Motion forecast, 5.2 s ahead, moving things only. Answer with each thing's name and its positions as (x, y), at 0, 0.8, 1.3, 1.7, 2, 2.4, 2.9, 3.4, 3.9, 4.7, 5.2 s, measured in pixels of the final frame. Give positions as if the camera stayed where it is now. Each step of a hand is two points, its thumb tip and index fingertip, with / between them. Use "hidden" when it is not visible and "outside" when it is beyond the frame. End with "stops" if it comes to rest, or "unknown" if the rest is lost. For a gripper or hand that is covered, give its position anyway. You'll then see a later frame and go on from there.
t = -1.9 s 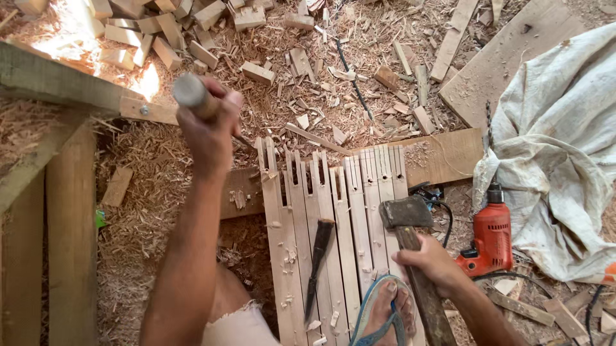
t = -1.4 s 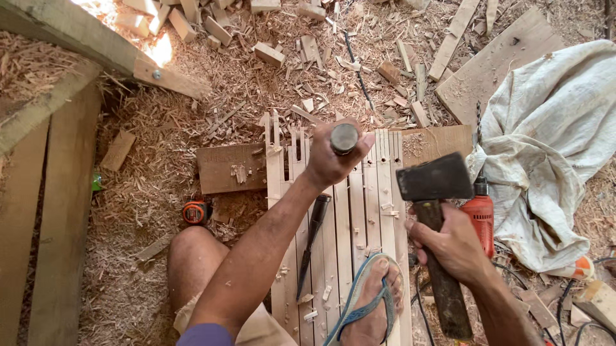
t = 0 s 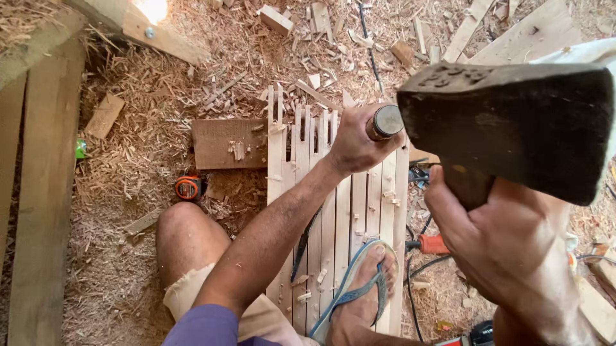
hatchet with dark wooden handle: (481, 183) (441, 171) (470, 167) (421, 148) (433, 151) (438, 188) (462, 177) (420, 153) (443, 179) (457, 183) (409, 142)
wide chisel with metal-capped wooden handle: (377, 128) (366, 124) (380, 132) (374, 131) (377, 129) (361, 95) (379, 127) (377, 125) (366, 110) (364, 103) hidden
left hand: (404, 134)/(401, 122) (399, 128)/(392, 123) (402, 135)/(398, 128) (399, 134)/(392, 134) (394, 134)/(394, 127) (395, 82)/(388, 90) (404, 121)/(398, 118) (404, 127)/(401, 120) (398, 102)/(392, 106) (391, 89)/(387, 92) (403, 109)/(404, 105)
right hand: (434, 181)/(450, 170) (409, 182)/(417, 141) (421, 163)/(435, 143) (412, 166)/(427, 157) (399, 166)/(420, 175) (408, 192)/(429, 190) (419, 180)/(438, 165) (396, 161)/(404, 151) (419, 183)/(429, 167) (435, 188)/(439, 153) (401, 170)/(409, 169)

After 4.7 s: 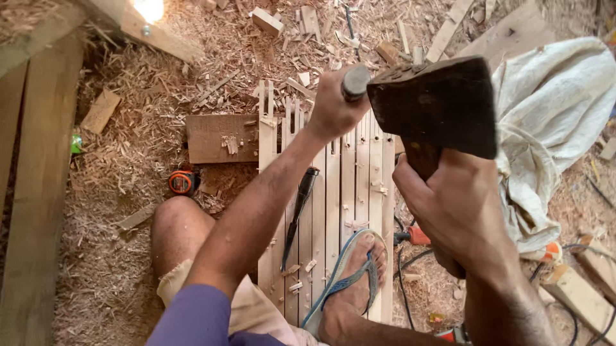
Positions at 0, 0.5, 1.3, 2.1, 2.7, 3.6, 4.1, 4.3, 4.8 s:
hatchet with dark wooden handle: (428, 154) (389, 128) (395, 125) (375, 127) (437, 165) (402, 185) (426, 197) (431, 193) (443, 200)
wide chisel with metal-capped wooden handle: (348, 96) hidden hidden hidden (355, 115) (340, 112) (382, 94) (358, 104) (345, 147)
left hand: (373, 82)/(370, 85) (385, 100)/(385, 96) (387, 103)/(380, 109) (385, 109)/(380, 117) (375, 115)/(374, 113) (367, 109)/(357, 108) (399, 116)/(395, 76) (396, 103)/(380, 95) (370, 144)/(356, 146)
right hand: (409, 159)/(412, 127) (383, 154)/(391, 154) (381, 133)/(390, 124) (372, 144)/(380, 134) (414, 173)/(418, 140) (386, 190)/(394, 191) (406, 197)/(409, 207) (404, 193)/(409, 201) (414, 199)/(418, 190)

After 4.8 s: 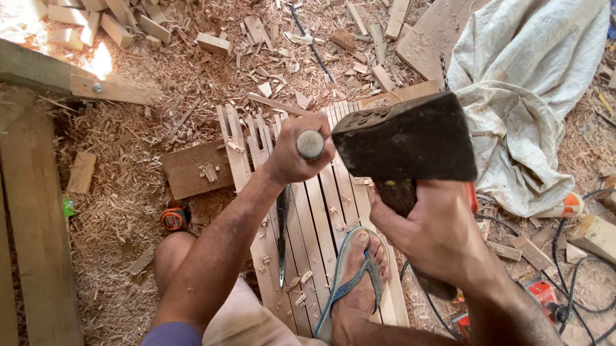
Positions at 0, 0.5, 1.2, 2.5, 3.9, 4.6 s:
hatchet with dark wooden handle: (404, 187) (354, 152) (368, 157) (347, 143) (326, 153) (337, 161)
wide chisel with metal-capped wooden handle: (309, 149) (286, 113) (301, 131) hidden hidden hidden
left hand: (333, 140)/(320, 145) (307, 102)/(301, 109) (331, 136)/(333, 122) (323, 127)/(317, 116) (320, 135)/(318, 120) (326, 149)/(328, 142)
right hand: (372, 194)/(378, 182) (356, 179)/(363, 175) (364, 184)/(371, 174) (331, 161)/(343, 153) (331, 174)/(333, 150) (332, 183)/(341, 174)

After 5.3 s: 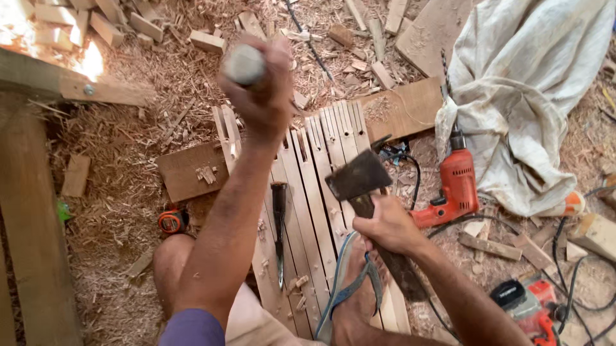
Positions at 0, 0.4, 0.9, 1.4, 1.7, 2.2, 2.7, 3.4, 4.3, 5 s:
hatchet with dark wooden handle: (373, 213) (368, 234) (372, 235) (369, 227) (368, 221) (367, 221) (429, 150) (414, 59) (343, 137) (497, 160)
wide chisel with metal-capped wooden handle: (252, 79) (156, 87) (167, 98) stops
narrow black chisel with short wooden cap: (279, 231) (279, 231) (279, 231) (245, 156) (262, 112) (267, 128) (297, 111) (297, 120) (291, 90) (310, 143)
left hand: (274, 61)/(274, 65) (96, 96)/(112, 97) (217, 150)/(208, 150) (261, 134)/(253, 143) (279, 75)/(282, 87) (283, 97)/(289, 112) (317, 84)/(320, 101) (313, 100)/(313, 115) (306, 53)/(308, 65) (335, 133)/(324, 146)
right hand: (355, 221)/(355, 215) (351, 237)/(356, 235) (359, 242)/(364, 242) (355, 228)/(357, 227) (352, 223)/(355, 220) (351, 223)/(355, 223) (397, 165)/(411, 166) (350, 110)/(367, 133) (341, 161)/(349, 141) (372, 159)/(387, 181)

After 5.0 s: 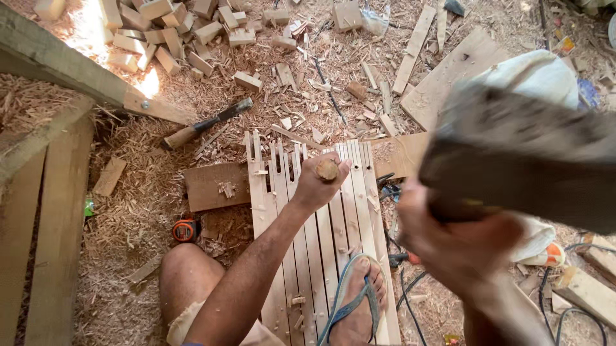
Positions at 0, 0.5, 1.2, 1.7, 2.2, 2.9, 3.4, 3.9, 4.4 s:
hatchet with dark wooden handle: (481, 187) (377, 223) (380, 253) (380, 252) (380, 253) (383, 259) (383, 261) (398, 293) (400, 294)
narrow black chisel with short wooden cap: (326, 174) (320, 158) (323, 218) (318, 206) (240, 109) (294, 148) (290, 107) (295, 104) (307, 113)
left hand: (346, 169)/(336, 179) (338, 136)/(329, 149) (350, 220)/(335, 226) (342, 219)/(325, 221) (265, 77)/(262, 97) (314, 129)/(310, 145) (303, 87)/(306, 98) (314, 90)/(315, 101) (324, 100)/(326, 110)
right hand: (388, 181)/(398, 200) (361, 226)/(369, 222) (363, 245)/(367, 253) (363, 247)/(367, 254) (362, 247)/(368, 253) (366, 259)/(371, 265) (369, 270)/(373, 278) (381, 304)/(387, 299) (385, 308)/(391, 301)

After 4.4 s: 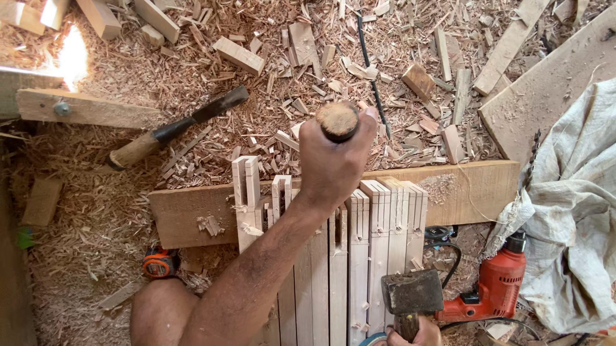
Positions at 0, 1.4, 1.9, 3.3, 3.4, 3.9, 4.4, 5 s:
hatchet with dark wooden handle: (410, 315) (553, 233) (594, 312) (558, 149) (559, 141) (505, 149) (490, 135) (406, 132)
narrow black chisel with short wooden cap: (338, 133) (299, 197) (340, 193) (343, 144) (342, 151) (342, 147) (343, 149) (343, 159)
left hand: (370, 116)/(371, 132) (340, 167)/(334, 193) (370, 167)/(365, 187) (370, 74)/(369, 95) (370, 88)/(368, 109) (371, 92)/(366, 111) (371, 101)/(364, 115) (373, 111)/(368, 120)
right hand: (391, 329)/(397, 317) (508, 239)/(515, 233) (526, 302)/(541, 293) (486, 137)/(498, 142) (483, 77)/(497, 95) (430, 78)/(442, 103) (416, 81)/(420, 100) (396, 145)/(403, 137)

